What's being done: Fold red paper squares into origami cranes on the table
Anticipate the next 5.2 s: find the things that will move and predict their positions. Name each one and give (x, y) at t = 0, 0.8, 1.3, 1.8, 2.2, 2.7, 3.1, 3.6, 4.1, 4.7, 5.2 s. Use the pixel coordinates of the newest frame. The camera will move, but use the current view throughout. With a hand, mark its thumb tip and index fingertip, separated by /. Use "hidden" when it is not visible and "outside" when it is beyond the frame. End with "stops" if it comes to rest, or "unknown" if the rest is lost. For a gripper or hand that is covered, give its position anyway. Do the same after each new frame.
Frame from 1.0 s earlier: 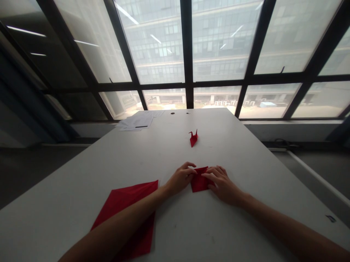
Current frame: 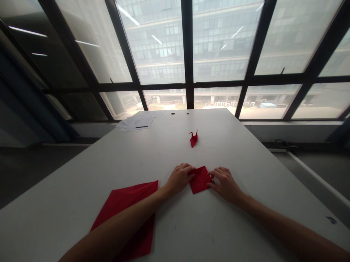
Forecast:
partly folded red origami paper: (200, 180) (200, 179) (203, 180) (203, 180) (203, 180) (202, 182) (203, 184) (205, 178) (206, 180) (204, 184) (206, 187)
left hand: (193, 175)/(197, 170) (194, 170)/(192, 173) (195, 174)/(195, 173) (192, 174)/(194, 174) (195, 174)/(197, 170) (194, 176)/(196, 177) (195, 179)/(197, 181) (196, 186)/(201, 174) (194, 182)/(198, 178) (196, 184)/(197, 178) (201, 189)/(204, 188)
right hand: (209, 183)/(207, 177) (210, 180)/(212, 182) (214, 175)/(211, 175) (214, 175)/(213, 177) (214, 173)/(212, 171) (213, 175)/(210, 176) (212, 178)/(208, 178) (215, 170)/(212, 170) (217, 170)/(213, 170) (212, 177)/(209, 177) (208, 185)/(207, 186)

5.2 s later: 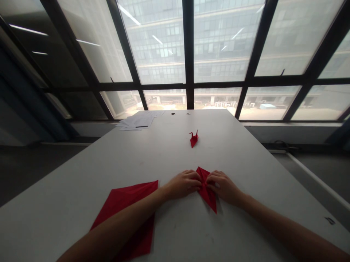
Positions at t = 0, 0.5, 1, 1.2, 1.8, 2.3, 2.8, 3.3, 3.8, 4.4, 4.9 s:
partly folded red origami paper: (206, 187) (205, 186) (198, 173) (197, 177) (196, 177) (198, 177) (202, 178) (203, 177) stops
left hand: (200, 190)/(204, 188) (199, 188)/(208, 177) (199, 183)/(197, 166) (201, 191)/(205, 172) (199, 187)/(201, 169) (198, 184)/(199, 167) (198, 183)/(203, 170) (197, 186)/(204, 178) (198, 192)/(204, 187) (199, 191)/(205, 187) (197, 183)/(201, 185)
right hand: (208, 185)/(206, 186) (209, 184)/(206, 182) (204, 200)/(200, 177) (204, 204)/(197, 181) (205, 208)/(197, 181) (209, 185)/(202, 182) (211, 182)/(204, 176) (210, 182)/(205, 180) (213, 180)/(207, 174) (214, 178)/(210, 179) (208, 187)/(204, 175)

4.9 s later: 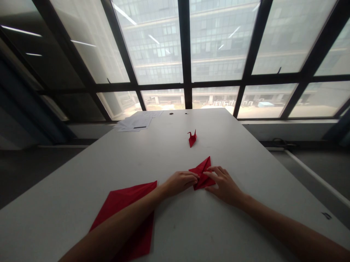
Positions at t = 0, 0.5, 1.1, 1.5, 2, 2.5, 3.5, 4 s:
partly folded red origami paper: (202, 175) (202, 174) (204, 172) (201, 167) (202, 173) stops
left hand: (196, 183)/(200, 184) (199, 195)/(203, 184) (197, 181)/(204, 178) (189, 164)/(192, 166) (188, 166)/(193, 162) (197, 183)/(200, 176) (199, 190)/(202, 180) (199, 190)/(201, 184)
right hand: (207, 186)/(203, 174) (209, 180)/(209, 182) (209, 175)/(207, 175) (212, 173)/(215, 156) (206, 183)/(200, 170) (213, 175)/(209, 168) (216, 181)/(207, 179) (210, 178)/(209, 180)

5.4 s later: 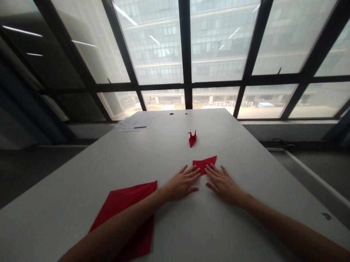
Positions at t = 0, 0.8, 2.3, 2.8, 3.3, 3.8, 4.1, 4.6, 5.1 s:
partly folded red origami paper: (203, 167) (203, 173) (203, 185) (202, 186) stops
left hand: (199, 190)/(203, 174) (197, 183)/(201, 174) (196, 184)/(202, 175) (196, 184)/(201, 175) (196, 184)/(203, 177) (196, 184)/(203, 177) (194, 181)/(203, 177) (198, 189)/(206, 183) (199, 191)/(205, 185)
right hand: (206, 184)/(204, 169) (205, 188)/(202, 183) (211, 176)/(209, 172) (208, 181)/(204, 181) (207, 186)/(202, 186) (207, 184)/(201, 183) (206, 187)/(202, 186) (207, 183)/(202, 182) (206, 184)/(204, 168)

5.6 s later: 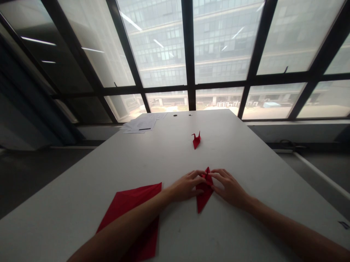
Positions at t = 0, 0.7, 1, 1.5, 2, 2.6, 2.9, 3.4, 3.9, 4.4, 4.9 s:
left hand: (202, 193)/(209, 185) (195, 174)/(196, 171) (196, 175)/(196, 170) (196, 174)/(196, 171) (196, 175)/(195, 176) (198, 178)/(199, 177) (198, 178)/(198, 179) (197, 181)/(198, 180) (198, 181)/(199, 180) (197, 179)/(199, 183) (201, 185)/(209, 176)
right hand: (214, 185)/(207, 175) (214, 181)/(211, 178) (215, 179)/(212, 174) (214, 179)/(213, 176) (217, 178)/(216, 180) (220, 175)/(219, 176) (220, 174)/(219, 176) (218, 174)/(216, 176) (217, 177)/(214, 173) (217, 180)/(215, 183) (212, 185)/(209, 179)

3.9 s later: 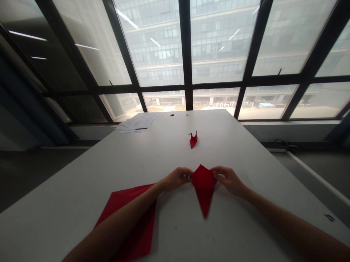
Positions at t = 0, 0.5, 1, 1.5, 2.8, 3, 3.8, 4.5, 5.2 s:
partly folded red origami paper: (203, 187) (203, 190) (204, 192) (203, 191) (202, 189) (202, 190) (201, 182) (203, 174) (202, 174)
left hand: (194, 180)/(196, 179) (194, 178)/(195, 181) (197, 183)/(205, 174) (201, 196)/(206, 179) (204, 206)/(207, 173) (201, 185)/(206, 175) (199, 185)/(201, 169) (198, 182)/(198, 167) (201, 188)/(204, 171)
right hand: (213, 176)/(210, 172) (212, 179)/(211, 181) (209, 183)/(205, 178) (206, 200)/(206, 189) (205, 203)/(206, 206) (207, 190)/(205, 190) (206, 196)/(202, 191) (210, 181)/(206, 177) (204, 194)/(203, 174)

